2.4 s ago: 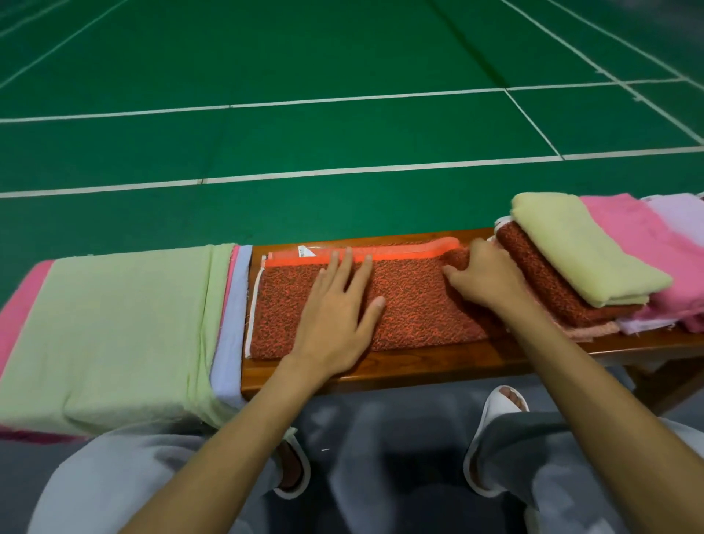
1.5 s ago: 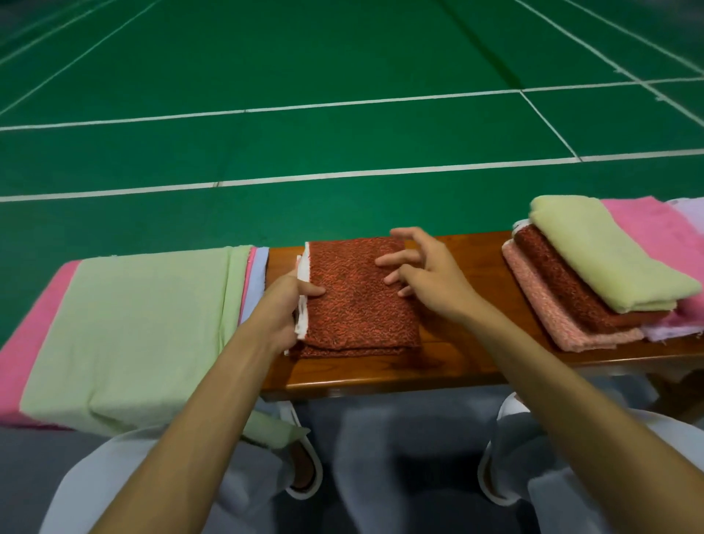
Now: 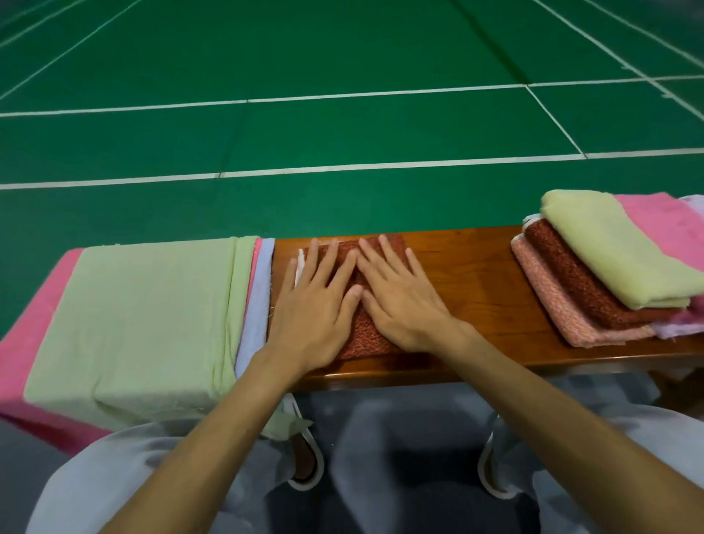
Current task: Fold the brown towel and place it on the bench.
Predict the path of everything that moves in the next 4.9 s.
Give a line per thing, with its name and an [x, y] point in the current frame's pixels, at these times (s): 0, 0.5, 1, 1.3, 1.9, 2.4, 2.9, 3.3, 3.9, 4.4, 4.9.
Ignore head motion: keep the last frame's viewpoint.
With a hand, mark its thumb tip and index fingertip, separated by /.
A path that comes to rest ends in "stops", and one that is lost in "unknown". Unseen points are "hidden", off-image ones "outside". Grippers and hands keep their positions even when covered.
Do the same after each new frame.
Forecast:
brown speckled towel: [357, 299] [357, 299] [379, 319] [385, 307] [384, 289] [379, 294] [377, 293] [383, 295] [491, 221] outside outside
left hand: [356, 285]/[351, 247] [331, 287]/[322, 251] [349, 391]/[352, 321] [341, 318]/[348, 306] [348, 270]/[341, 239] [360, 277]/[358, 261] [349, 271]/[327, 264] [360, 273]/[329, 291] [448, 197]/[453, 155] outside outside
right hand: [362, 288]/[358, 247] [413, 276]/[416, 242] [418, 385]/[405, 320] [429, 321]/[421, 315] [417, 274]/[424, 235] [393, 284]/[397, 259] [415, 278]/[414, 255] [418, 268]/[440, 276] [570, 200]/[577, 160] outside outside

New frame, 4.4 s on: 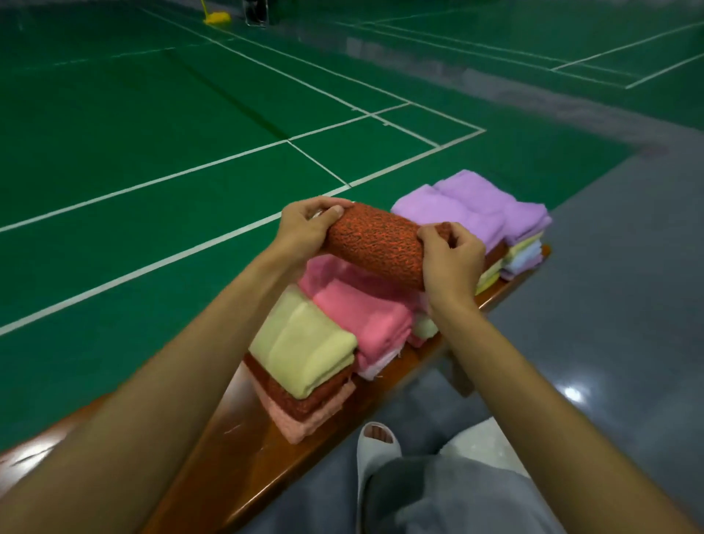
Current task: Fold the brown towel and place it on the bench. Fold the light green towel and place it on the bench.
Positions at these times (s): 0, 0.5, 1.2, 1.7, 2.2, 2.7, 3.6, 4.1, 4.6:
brown speckled towel: [382, 242] [406, 255] [375, 229] stops
light green towel: outside outside outside outside outside outside outside [113, 517] [96, 527]
left hand: [340, 211]/[351, 208] [408, 219]/[403, 217] [375, 251]/[383, 215] outside outside outside outside outside [40, 528]/[24, 470]
right hand: [423, 228]/[422, 245] [423, 249]/[425, 210] [386, 242]/[377, 203] outside outside outside [0, 423]/[22, 377] [173, 371]/[162, 344] [101, 481]/[116, 415]

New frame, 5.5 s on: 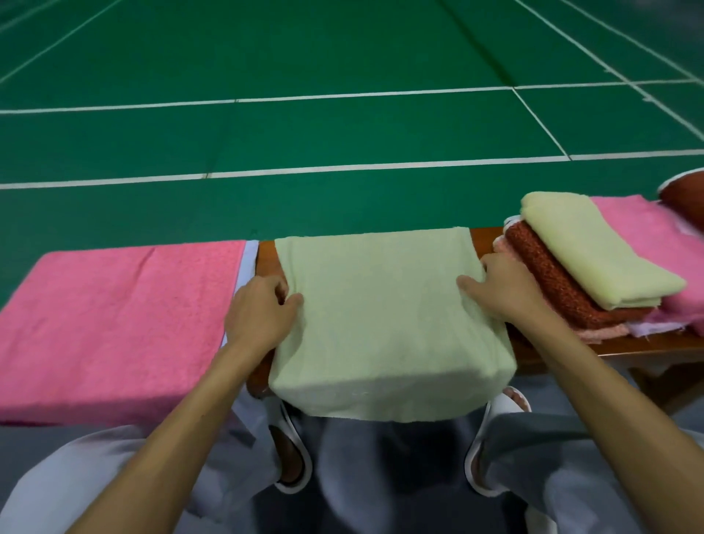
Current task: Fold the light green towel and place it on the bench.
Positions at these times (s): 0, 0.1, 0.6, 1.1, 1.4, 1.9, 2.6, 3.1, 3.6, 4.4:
light green towel: [385, 319] [387, 317] [382, 318] [380, 313] [379, 249] [366, 277] [376, 313] stops
left hand: [294, 291]/[278, 304] [292, 278]/[277, 294] [262, 296]/[266, 269] [247, 227]/[246, 240] [238, 150]/[246, 153] [262, 314]/[250, 320] [311, 274]/[314, 279] [312, 290]/[296, 255] [294, 290]/[255, 282] [266, 287]/[272, 254]
right hand: [458, 275]/[477, 285] [461, 273]/[470, 273] [500, 278]/[485, 258] [503, 226]/[503, 231] [493, 138]/[483, 137] [499, 275]/[502, 283] [428, 262]/[437, 267] [430, 278]/[445, 244] [455, 273]/[474, 258] [468, 261]/[463, 235]

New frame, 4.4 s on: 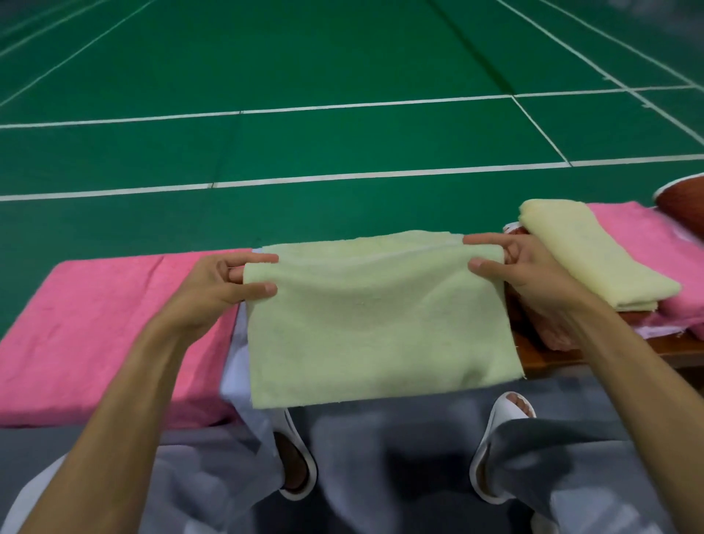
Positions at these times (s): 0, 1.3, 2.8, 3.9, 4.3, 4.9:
light green towel: [380, 316] [379, 308] [437, 301] [375, 311] stops
left hand: [273, 295]/[278, 262] [329, 271]/[321, 254] [412, 280]/[402, 255] [369, 294]/[359, 253] [354, 311]/[342, 271] [367, 379]/[354, 297]
right hand: [469, 268]/[463, 242] [422, 263]/[432, 236] [501, 225]/[508, 211] [372, 293]/[373, 246] [405, 296]/[406, 255] [402, 373]/[401, 293]

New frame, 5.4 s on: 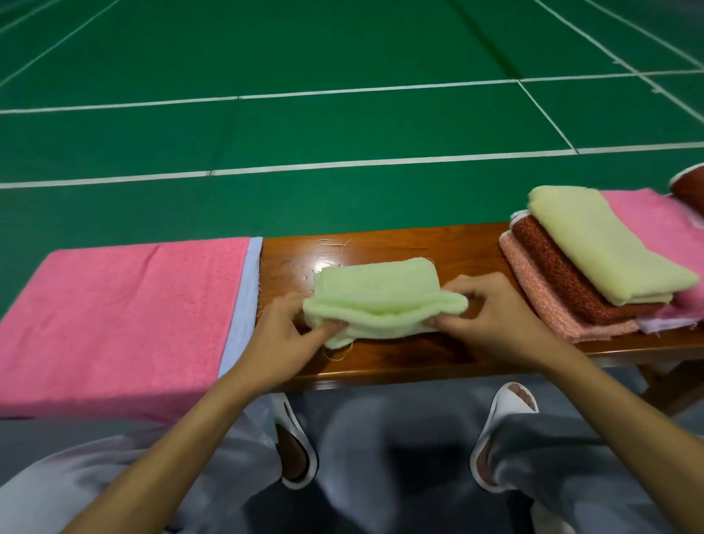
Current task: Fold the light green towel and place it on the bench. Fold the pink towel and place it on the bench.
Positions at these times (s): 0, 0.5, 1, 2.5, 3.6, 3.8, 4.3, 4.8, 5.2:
light green towel: [381, 299] [381, 283] [377, 286] [630, 168] [691, 254] [673, 226] stops
pink towel: [123, 325] [123, 325] [123, 325] [123, 325] [123, 325] [123, 325] [123, 325] [127, 341] [106, 345]
left hand: [348, 316]/[346, 306] [335, 263]/[318, 276] [375, 287]/[365, 252] [623, 135]/[605, 152] outside/[692, 216] outside [334, 244]/[327, 197] [31, 331]/[14, 344] outside
right hand: [425, 319]/[423, 310] [419, 249]/[441, 257] [386, 278]/[382, 246] [690, 166]/outside outside outside [384, 241]/[383, 198] [224, 292]/[251, 297] [207, 283]/[208, 284]

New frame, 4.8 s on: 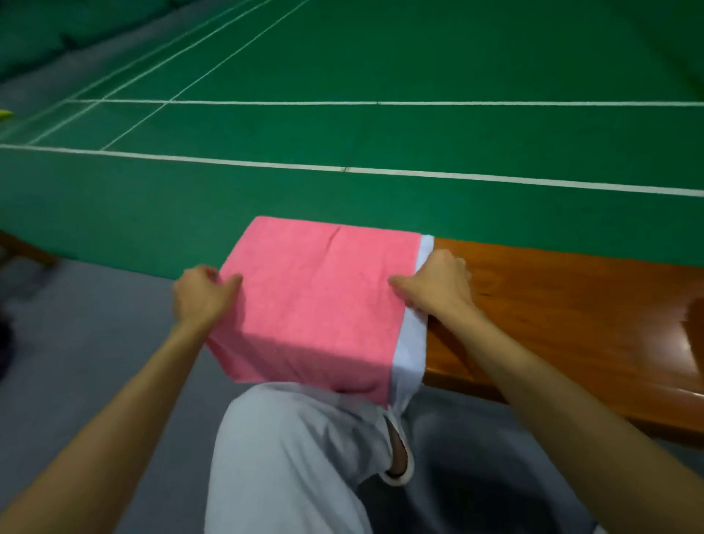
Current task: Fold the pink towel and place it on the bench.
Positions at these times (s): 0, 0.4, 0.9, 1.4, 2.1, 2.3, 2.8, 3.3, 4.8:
pink towel: [313, 303] [300, 301] [287, 259] [571, 263] [556, 334] [553, 335] [553, 335] [550, 331] [588, 310]
left hand: [240, 276]/[224, 284] [209, 263]/[207, 263] [183, 159]/[201, 157] [437, 194]/[470, 199] [460, 325]/[441, 311] [541, 309]/[527, 273] [479, 293]/[459, 268] [468, 270]/[467, 274] [449, 324]/[443, 318]
right hand: [397, 280]/[422, 290] [386, 268]/[390, 269] [421, 175]/[418, 174] outside [697, 346]/outside [599, 321]/[589, 281] [669, 326]/[690, 299] [677, 320]/[695, 335] outside

